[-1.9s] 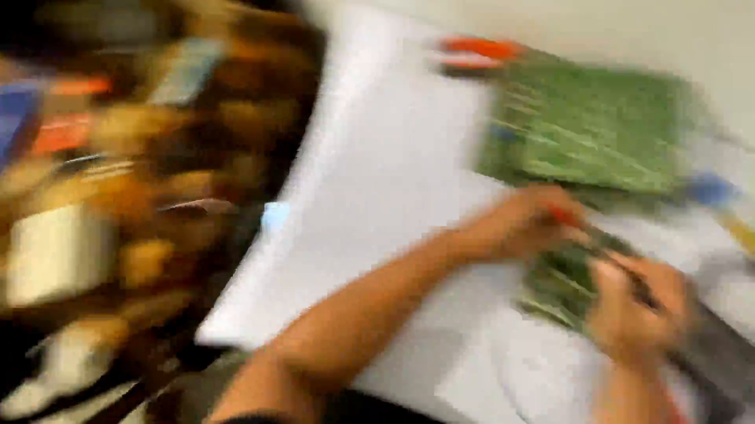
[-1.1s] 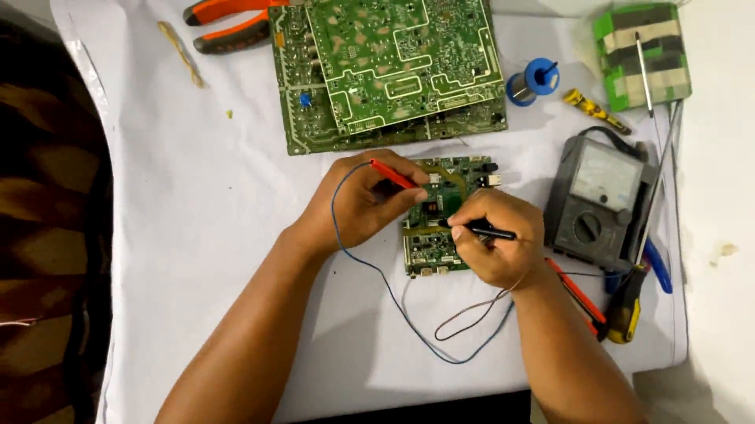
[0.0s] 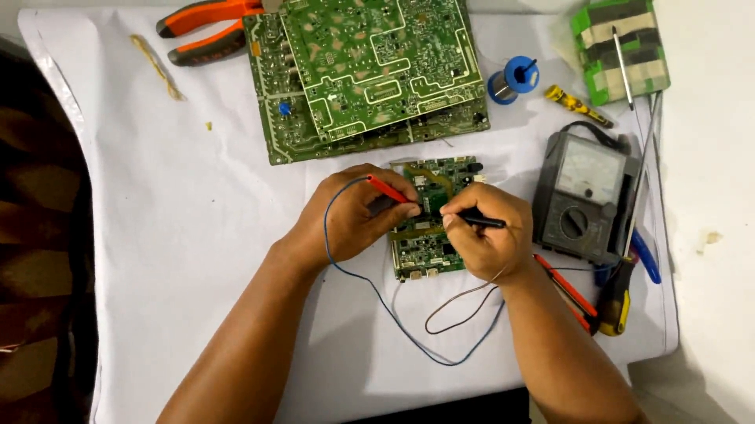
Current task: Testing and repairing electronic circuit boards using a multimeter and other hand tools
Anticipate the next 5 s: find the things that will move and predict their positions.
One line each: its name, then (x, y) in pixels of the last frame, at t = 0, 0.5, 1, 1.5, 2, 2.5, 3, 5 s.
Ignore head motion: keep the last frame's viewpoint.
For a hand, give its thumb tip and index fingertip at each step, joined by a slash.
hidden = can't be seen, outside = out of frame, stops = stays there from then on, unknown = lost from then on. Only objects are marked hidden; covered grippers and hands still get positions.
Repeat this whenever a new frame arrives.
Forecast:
red multimeter probe: (393, 193) (390, 195) (389, 192) (384, 178) (386, 176) (388, 180) (388, 179) (394, 174)
black multimeter probe: (474, 219) (474, 217) (474, 216) (480, 203) (469, 200) (464, 201) (465, 199) (475, 198)
left hand: (414, 208)/(413, 198) (414, 209)/(413, 199) (414, 208)/(415, 200) (409, 187)/(408, 186) (408, 184)/(409, 182) (410, 187)/(409, 182) (412, 187)/(409, 182) (413, 197)/(407, 195)
right hand: (448, 215)/(447, 215) (447, 213)/(446, 211) (448, 212)/(446, 211) (456, 195)/(454, 192) (450, 197)/(443, 196) (444, 197)/(438, 197) (444, 199)/(439, 199) (428, 188)/(424, 186)

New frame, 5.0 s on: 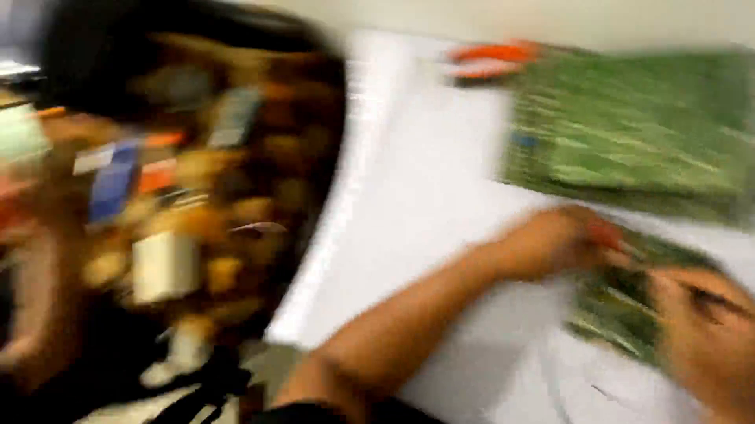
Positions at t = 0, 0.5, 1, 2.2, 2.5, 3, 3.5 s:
black multimeter probe: (702, 297) hidden hidden (716, 299) (747, 292) (702, 295) (719, 284)
small green circuit board with ports: (637, 294) (637, 294) (637, 294) (637, 294) (637, 301) (616, 311) (613, 311)
left hand: (623, 264)/(612, 260) (615, 261)/(612, 253) (615, 264)/(624, 257) (626, 258)/(633, 249) (636, 245)/(642, 240) (633, 240)/(641, 234) (630, 238)/(635, 230)

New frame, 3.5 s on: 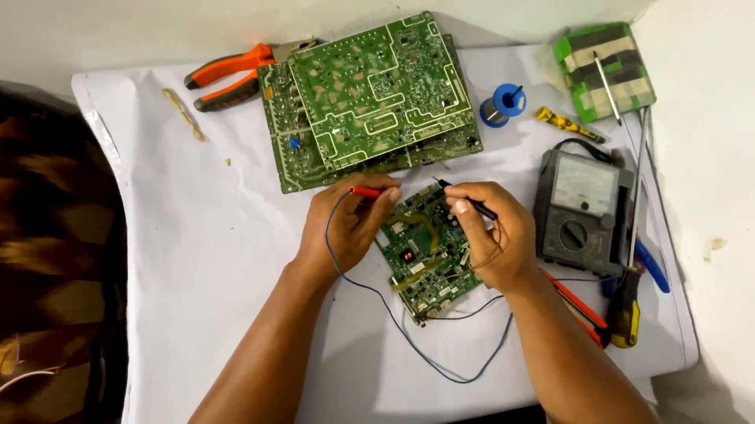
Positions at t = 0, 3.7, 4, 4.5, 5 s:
black multimeter probe: (470, 200) (463, 182) (467, 185) (464, 195) (474, 194)
small green circuit board with ports: (431, 252) (439, 211) stops
left hand: (396, 194)/(397, 185) (389, 202)/(395, 186) (383, 211)/(389, 190) stops
right hand: (458, 198)/(448, 193) (464, 190)/(459, 177) (460, 196)/(460, 182) (450, 199)/(451, 190) (455, 199)/(454, 191)

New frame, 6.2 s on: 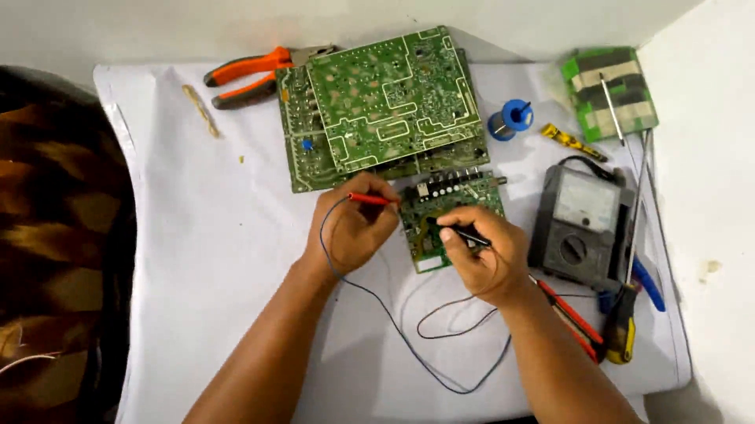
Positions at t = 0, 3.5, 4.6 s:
black multimeter probe: (464, 232) (457, 206) (459, 200)
right hand: (443, 230)/(442, 223) (445, 207)/(445, 201) (451, 207)/(444, 194)

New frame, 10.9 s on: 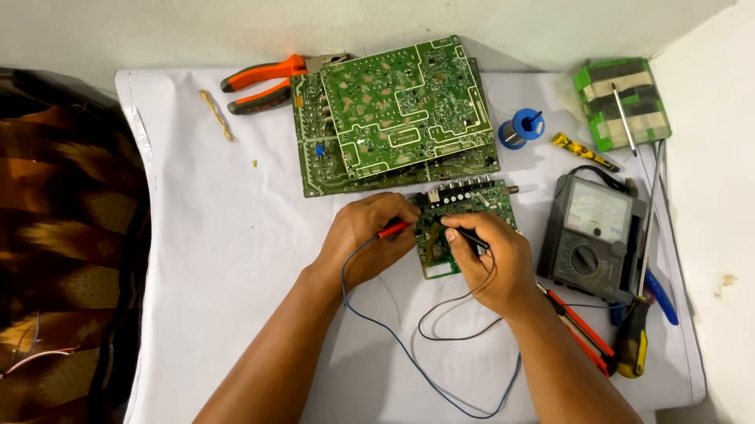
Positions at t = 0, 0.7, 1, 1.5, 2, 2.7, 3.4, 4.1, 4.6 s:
right hand: (452, 227)/(446, 221) (454, 230)/(450, 224) (453, 230)/(449, 224) (453, 230)/(449, 224) (451, 230)/(449, 224) (451, 231)/(448, 223) (454, 232)/(450, 226) (456, 230)/(450, 224) (463, 218)/(459, 209)

